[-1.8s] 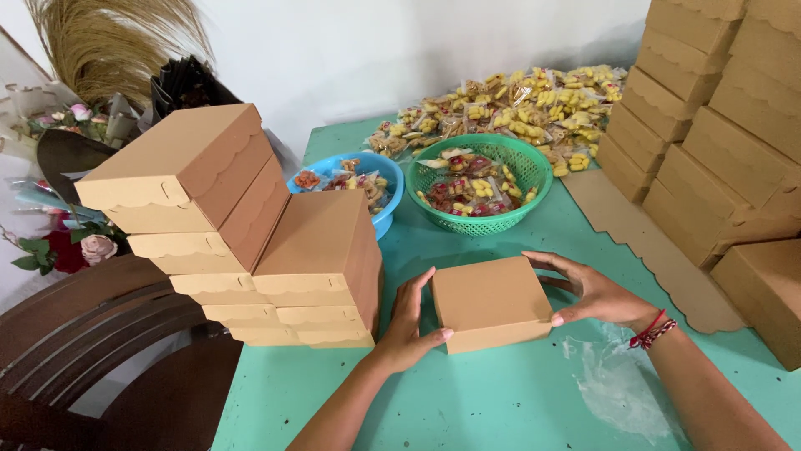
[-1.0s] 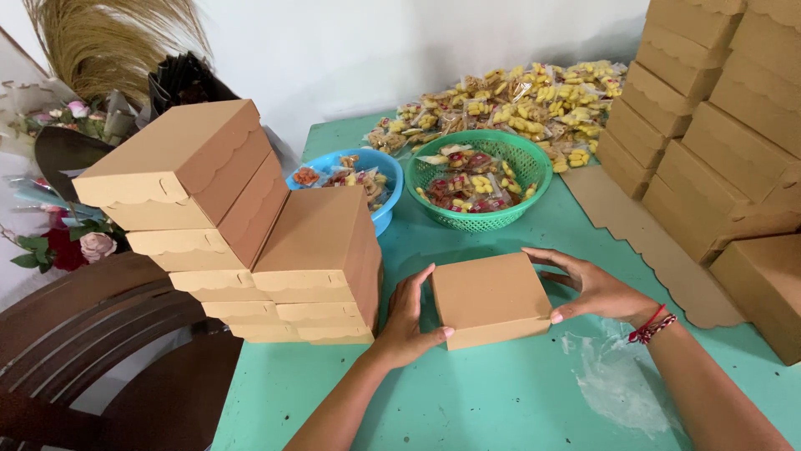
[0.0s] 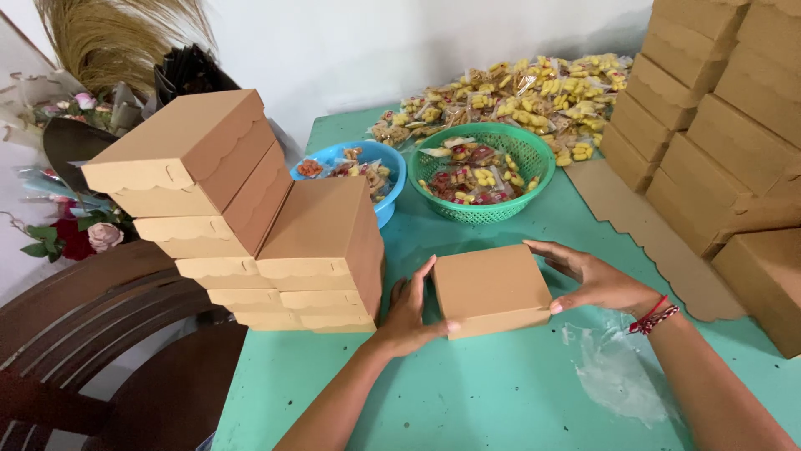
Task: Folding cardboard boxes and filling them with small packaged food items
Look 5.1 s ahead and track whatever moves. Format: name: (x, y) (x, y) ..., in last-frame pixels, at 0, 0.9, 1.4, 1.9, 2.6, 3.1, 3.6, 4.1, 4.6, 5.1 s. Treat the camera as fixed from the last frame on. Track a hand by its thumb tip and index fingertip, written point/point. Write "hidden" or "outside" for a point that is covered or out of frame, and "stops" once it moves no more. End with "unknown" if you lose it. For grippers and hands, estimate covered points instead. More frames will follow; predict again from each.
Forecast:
brown cardboard box: (492, 289) (484, 264) (509, 255) (413, 165) (321, 186) (302, 188) (298, 191) stops
left hand: (459, 339)/(432, 257) (472, 329)/(424, 253) (472, 327)/(407, 253) (472, 331)/(464, 289) (474, 330)/(463, 290) (473, 330)/(465, 289) (474, 330)/(465, 288) (474, 331)/(465, 288) stops
right hand: (544, 314)/(524, 243) (537, 265)/(516, 252) (556, 253)/(535, 240) (466, 131)/(450, 125) (360, 132)/(345, 147) (345, 243)/(352, 129) (342, 243)/(341, 131) (340, 245)/(339, 132) (380, 247)/(390, 147) (601, 276)/(613, 242)

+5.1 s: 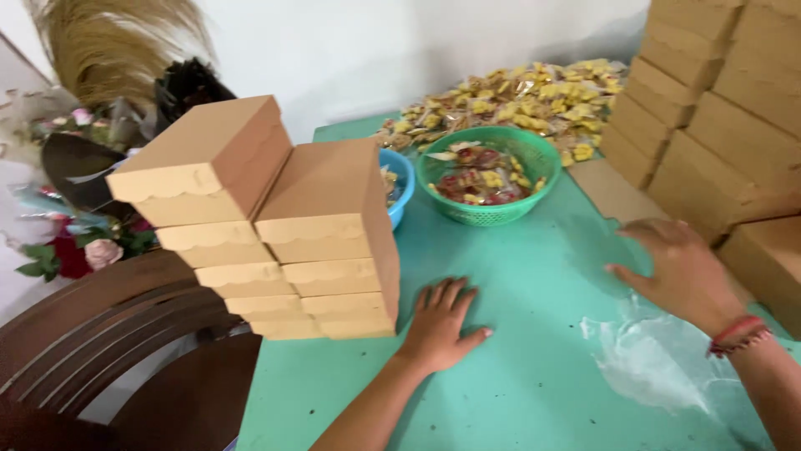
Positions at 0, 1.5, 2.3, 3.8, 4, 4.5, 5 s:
brown cardboard box: (767, 266) (754, 256) (746, 249) (522, 294) (530, 305) (550, 312) (542, 305)
left hand: (487, 329)/(474, 291) (486, 329)/(471, 289) (485, 328)/(470, 287) (487, 339)/(455, 263) (488, 346)/(451, 259) (497, 387)/(474, 279) (496, 382)/(487, 281)
right hand: (609, 267)/(619, 234) (769, 290)/(759, 258) (754, 286)/(755, 258) (572, 315)/(530, 251) (578, 295)/(542, 242) (591, 229)/(574, 226) (596, 230)/(584, 215)

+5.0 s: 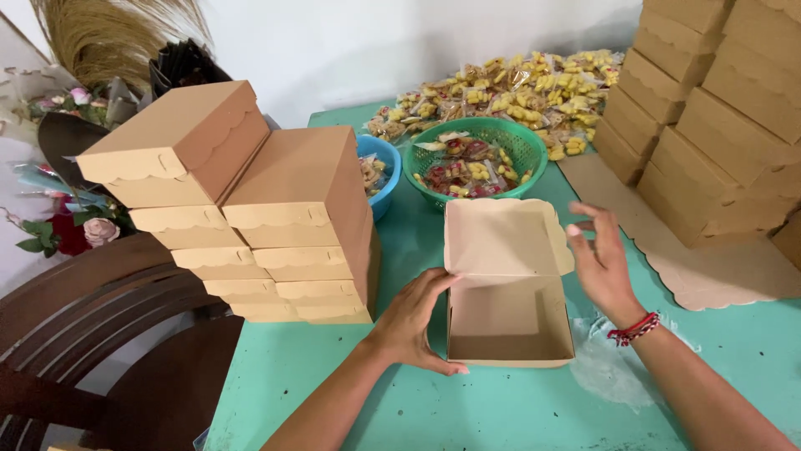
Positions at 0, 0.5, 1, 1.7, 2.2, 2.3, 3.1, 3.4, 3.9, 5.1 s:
brown cardboard box: (507, 301) (501, 295) (497, 286) (500, 295) (501, 300) (501, 299) (500, 303) (496, 299) stops
left hand: (463, 373)/(462, 274) (467, 361)/(457, 269) (467, 354)/(447, 268) (467, 366)/(439, 262) (459, 366)/(431, 254) (459, 366)/(432, 253) (456, 370)/(442, 255) (455, 366)/(436, 254) (449, 357)/(435, 255) (452, 360)/(436, 252)
right hand: (575, 227)/(566, 211) (499, 284)/(483, 293) (453, 317)/(448, 313) (462, 292)/(447, 298) (540, 227)/(541, 232) (537, 225)/(539, 233) (523, 233)/(531, 252) (528, 198)/(533, 205) (501, 163)/(495, 164) (490, 160)/(503, 167)

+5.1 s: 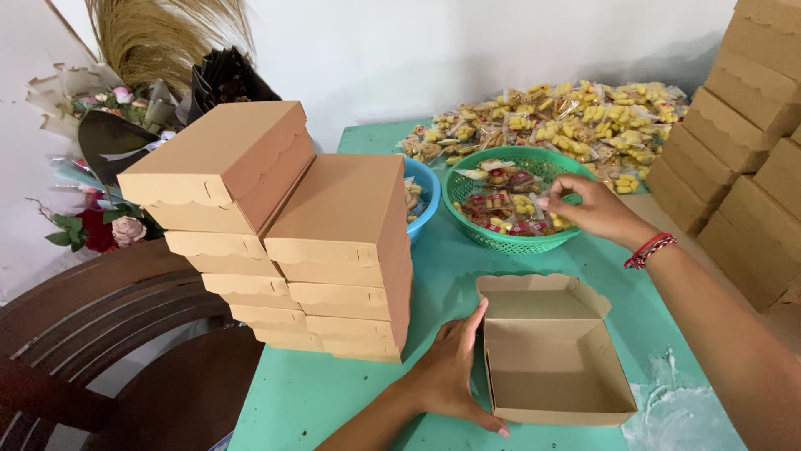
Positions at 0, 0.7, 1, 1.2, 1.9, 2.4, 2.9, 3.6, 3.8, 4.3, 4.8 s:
yellow snack packet with red label: hidden (536, 208) (539, 206) (545, 213) (523, 369) (516, 371) (508, 369) stops
right hand: (543, 200)/(558, 209) (525, 220)/(532, 222) (551, 193)/(546, 197) (561, 198)/(556, 200) (530, 347)/(532, 358) (529, 378)/(515, 358) (523, 374)/(500, 359) (519, 372)/(511, 368) (516, 371)/(509, 364) (501, 341)/(524, 336) (485, 200)/(486, 198)

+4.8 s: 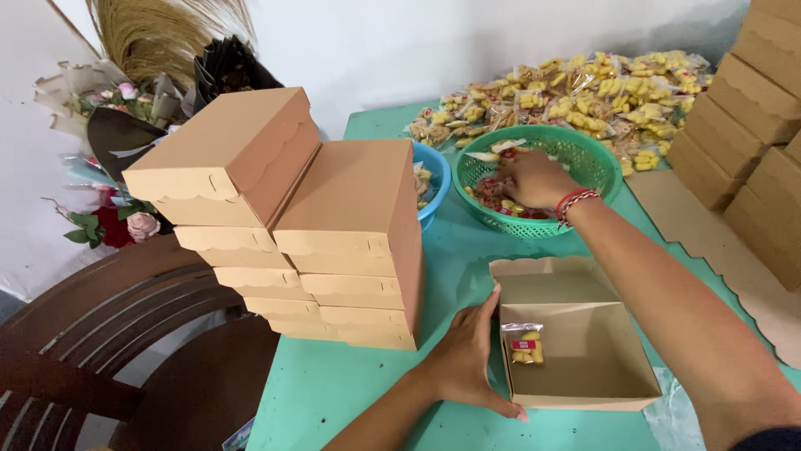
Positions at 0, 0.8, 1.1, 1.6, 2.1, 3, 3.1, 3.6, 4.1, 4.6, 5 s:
orange snack packet with red label: hidden (503, 171) (507, 182) (567, 282) (565, 349) (556, 349) stops
right hand: (499, 182)/(500, 179) (495, 172)/(493, 167) (528, 166)/(512, 164) (569, 257)/(565, 265) (568, 329)/(562, 336) (578, 346)/(560, 331) (577, 346)/(564, 332) (572, 364)/(556, 340) (563, 362)/(539, 338) (564, 364)/(540, 337) (555, 367)/(535, 334)

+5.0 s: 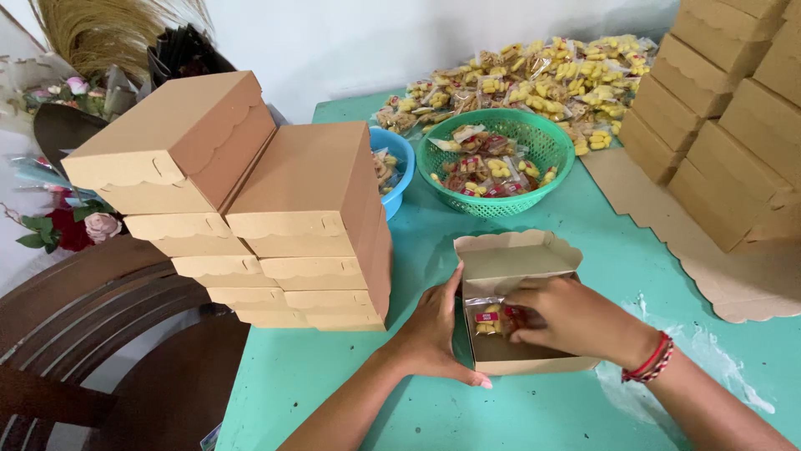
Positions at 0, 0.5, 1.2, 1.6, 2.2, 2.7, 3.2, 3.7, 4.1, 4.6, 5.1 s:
yellow snack packet with red label: hidden hidden hidden hidden hidden hidden hidden hidden hidden (534, 188) (540, 295)
left hand: (488, 387)/(458, 263) (484, 385)/(459, 263) (475, 380)/(457, 263) (473, 379)/(457, 263) (475, 379)/(457, 263) (474, 381)/(456, 264) (475, 380)/(456, 263) (474, 378)/(454, 263) (477, 378)/(455, 262) (482, 379)/(456, 261) (486, 381)/(455, 261)
right hand: (514, 334)/(494, 305) (510, 164)/(502, 167) (469, 168)/(468, 160) (495, 151)/(500, 143) (501, 156)/(503, 131) (523, 133)/(507, 132) (477, 170)/(473, 157) (481, 163)/(465, 155) (491, 151)/(463, 147) (554, 194)/(548, 177) (553, 282)/(538, 280)

